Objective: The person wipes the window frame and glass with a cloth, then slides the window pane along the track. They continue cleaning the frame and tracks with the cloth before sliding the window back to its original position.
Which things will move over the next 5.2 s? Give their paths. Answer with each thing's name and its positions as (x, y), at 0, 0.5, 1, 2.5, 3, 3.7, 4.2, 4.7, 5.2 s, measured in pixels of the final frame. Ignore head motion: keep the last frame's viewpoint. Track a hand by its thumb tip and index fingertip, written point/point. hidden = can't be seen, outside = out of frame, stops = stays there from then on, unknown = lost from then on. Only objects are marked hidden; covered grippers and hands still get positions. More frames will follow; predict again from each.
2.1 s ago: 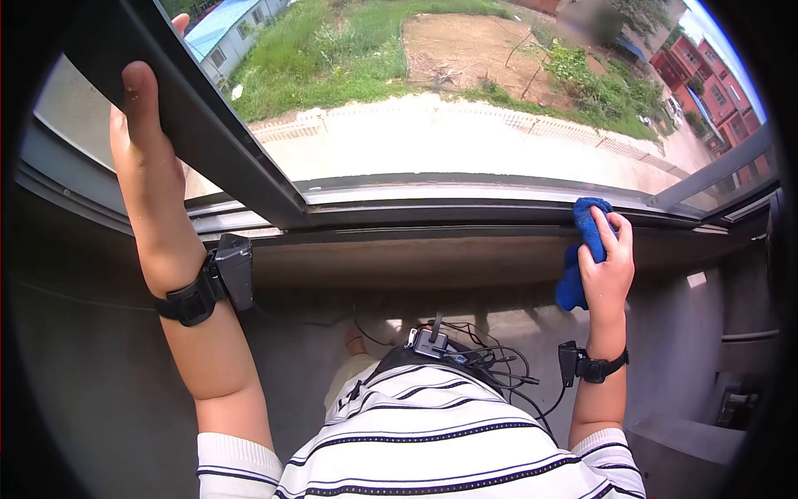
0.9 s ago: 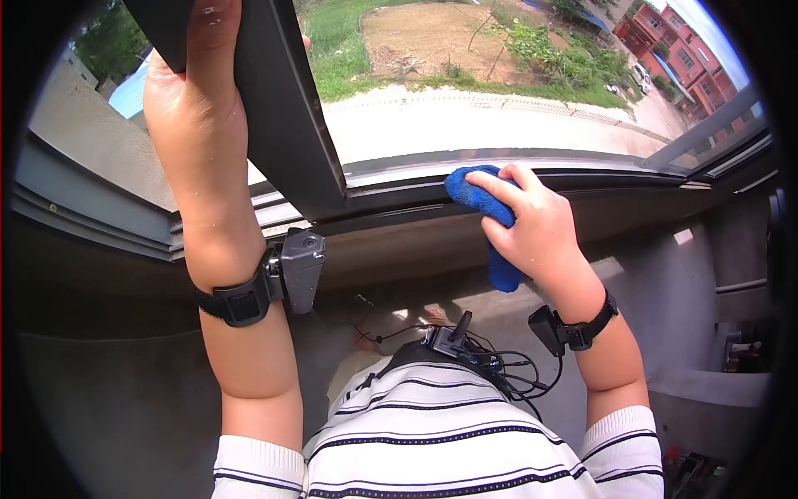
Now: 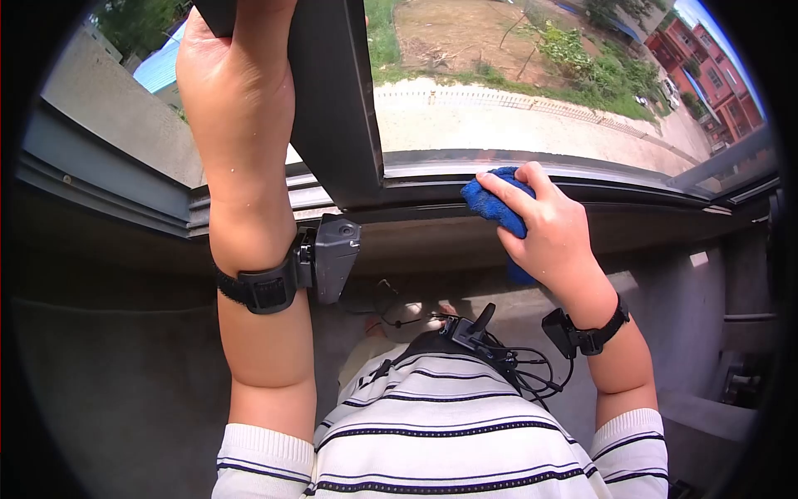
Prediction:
blue cleaning cloth: (496, 206) (514, 207) (400, 220) (549, 229) (446, 220) (477, 224) (217, 271) (225, 227) (252, 227)
black-framed sliding window pane: (524, 81) (516, 73) (517, 86) (530, 87) (533, 83) (504, 69) (504, 69) (466, 102) (510, 100)
right hand: (507, 222)/(485, 176) (518, 219)/(500, 170) (417, 241)/(389, 204) (552, 225)/(538, 195) (456, 242)/(447, 204) (480, 237)/(466, 197) (340, 253)/(284, 228) outside unknown

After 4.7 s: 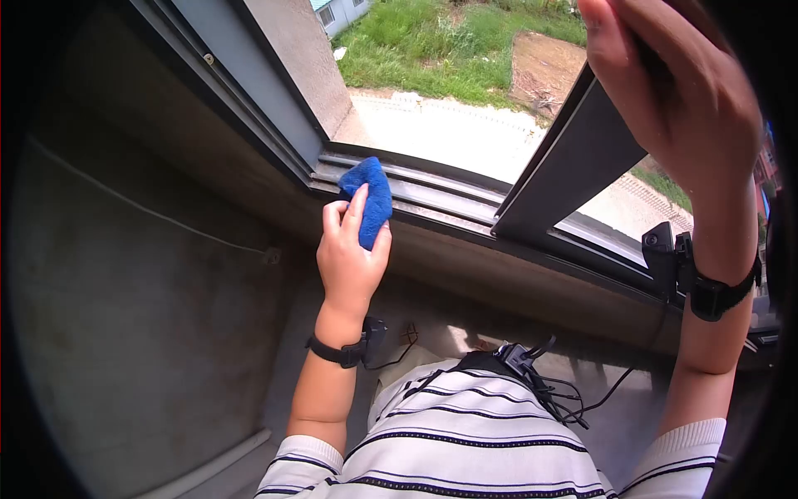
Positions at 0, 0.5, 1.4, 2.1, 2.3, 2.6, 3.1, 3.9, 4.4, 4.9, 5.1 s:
blue cleaning cloth: (370, 197) (411, 211) (584, 256) (405, 151) (490, 171) (564, 196) (724, 222) hidden hidden (730, 283) (732, 291)
black-framed sliding window pane: (630, 193) (661, 210) (709, 255) (710, 263) (700, 261) (712, 265) hidden hidden hidden hidden hidden
left hand: (386, 228)/(369, 190) (412, 250)/(407, 199) (575, 290)/(593, 247) (415, 174)/(407, 140) (497, 204)/(499, 164) (567, 230)/(574, 195) (700, 281)/(732, 187) (715, 206)/(682, 156) (704, 195)/(670, 155) (721, 205)/(682, 158) (718, 205)/(681, 156)
right hand: (648, 50)/(632, 21) (696, 56)/(701, 42) (758, 186)/(758, 184) (744, 184)/(742, 191) (736, 172)/(744, 182) (750, 188)/(746, 186) unknown

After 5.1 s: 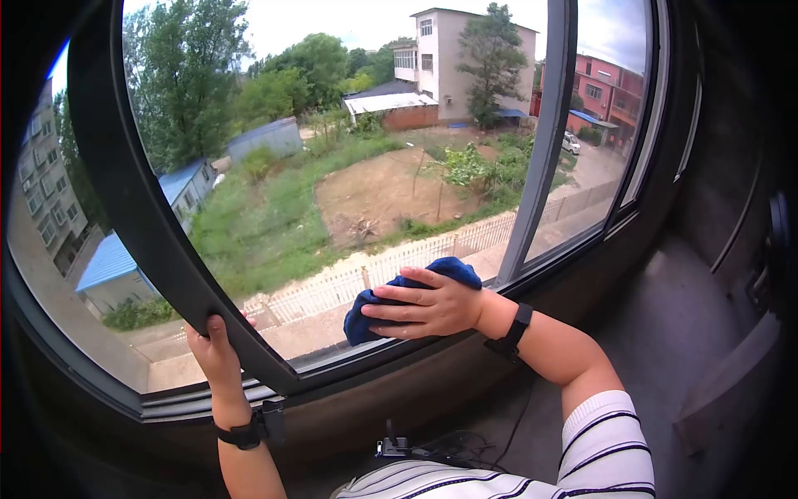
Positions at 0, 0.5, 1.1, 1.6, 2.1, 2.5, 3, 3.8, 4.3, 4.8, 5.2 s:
blue cleaning cloth: (405, 297) (535, 107) (288, 279) (187, 72) (300, 333) (285, 268) outside outside (234, 114) outside outside
black-framed sliding window pane: (374, 156) (387, 158) (327, 161) (266, 160) (294, 170) (293, 168) (303, 136) (317, 108) (332, 118) (327, 122) (315, 126)
left hand: (210, 316)/(212, 299) (209, 311)/(212, 299) (220, 311)/(215, 296) (227, 310)/(218, 299) (231, 312)/(221, 301) (223, 312)/(218, 300) stops
right hand: (403, 323)/(379, 323) (527, 110)/(546, 74) (286, 306)/(245, 299) unknown

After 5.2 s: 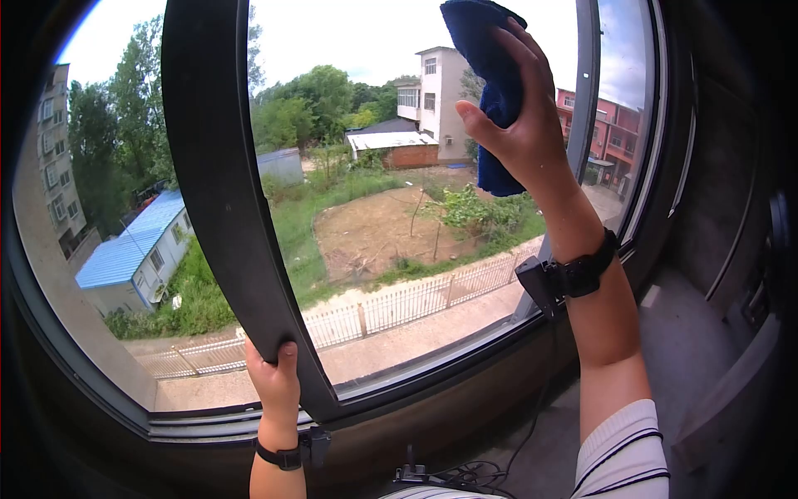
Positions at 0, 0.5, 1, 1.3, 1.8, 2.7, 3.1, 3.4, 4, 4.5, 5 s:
blue cleaning cloth: (495, 85) (532, 68) (394, 272) (478, 317) (599, 81) (529, 278) (614, 116) (578, 120) (504, 311) (396, 354) (229, 50)
black-framed sliding window pane: (418, 181) (418, 185) (448, 176) (477, 166) (488, 164) (500, 168) (497, 171) (497, 172) (494, 172) (457, 181) (429, 149)
left hand: (289, 344)/(273, 323) (287, 344)/(275, 326) (283, 347)/(267, 326) (277, 345)/(266, 323) (269, 346)/(260, 332) (269, 346)/(261, 334) (269, 343)/(263, 334) (260, 339)/(263, 337) (266, 346)/(261, 333) (297, 341)/(288, 329) (266, 363)/(306, 333)
right hand: (473, 102)/(494, 32) (535, 53)/(543, 14) (392, 314)/(360, 293) (476, 335)/(455, 339) (601, 38)/(605, 13) (529, 294)/(516, 295) (611, 90)/(617, 63) (573, 132)/(581, 105) (501, 327)/(487, 325) (397, 371)/(369, 369) (236, 56)/outside

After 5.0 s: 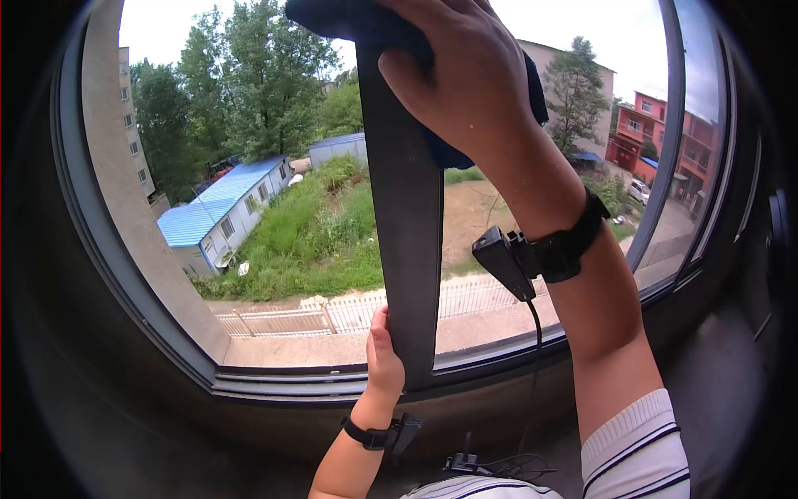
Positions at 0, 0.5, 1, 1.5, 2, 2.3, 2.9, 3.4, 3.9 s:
blue cleaning cloth: (399, 44) (423, 346) (469, 108) (464, 30) (375, 378) (354, 393) (385, 365) (367, 157) (447, 304)
black-framed sliding window pane: (561, 156) (539, 170) (505, 200) (504, 193) (519, 229) (519, 229) (524, 209) (554, 209) (555, 193)
left hand: (372, 325)/(406, 303) (341, 321)/(401, 301) (399, 348)/(409, 332) (418, 354)/(407, 336) (407, 450)/(365, 387) (359, 410)/(346, 382) (407, 328)/(424, 317) (342, 110)/(362, 71) (381, 270)/(409, 261)
right hand: (403, 50)/outside (419, 369)/(393, 357) (413, 28)/outside outside (391, 400)/(373, 364) (388, 444)/(361, 395) (377, 282)/(383, 231) (391, 280)/(381, 241) (392, 303)/(380, 267)

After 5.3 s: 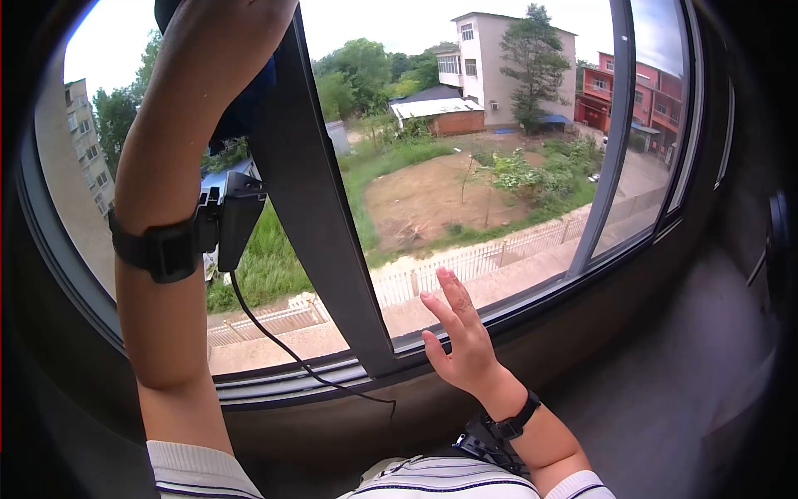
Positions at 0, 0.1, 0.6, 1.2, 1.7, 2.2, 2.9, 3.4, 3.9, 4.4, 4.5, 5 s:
blue cleaning cloth: (247, 102) (172, 62) (461, 261) (504, 147) (389, 83) (511, 86) outside hidden outside (596, 57) (591, 56) hidden
black-framed sliding window pane: (474, 150) (474, 150) (474, 150) (474, 150) (474, 150) (509, 184) (434, 136) (447, 125) (441, 109) (424, 110) (425, 106) (453, 92)
left hand: outside outside (452, 294)/(498, 273) (515, 205)/(554, 181) (431, 12)/outside (534, 4)/outside outside unknown
right hand: (426, 335)/(419, 297) (437, 331)/(435, 290) (501, 344)/(501, 315) (544, 348)/(543, 325) (583, 384)/(583, 365) (592, 379)/(591, 363) (655, 343)/(650, 326) (593, 153)/(618, 99) (606, 143)/(617, 86) (605, 149)/(613, 96) (606, 152)/(606, 105) (610, 151)/(618, 110)

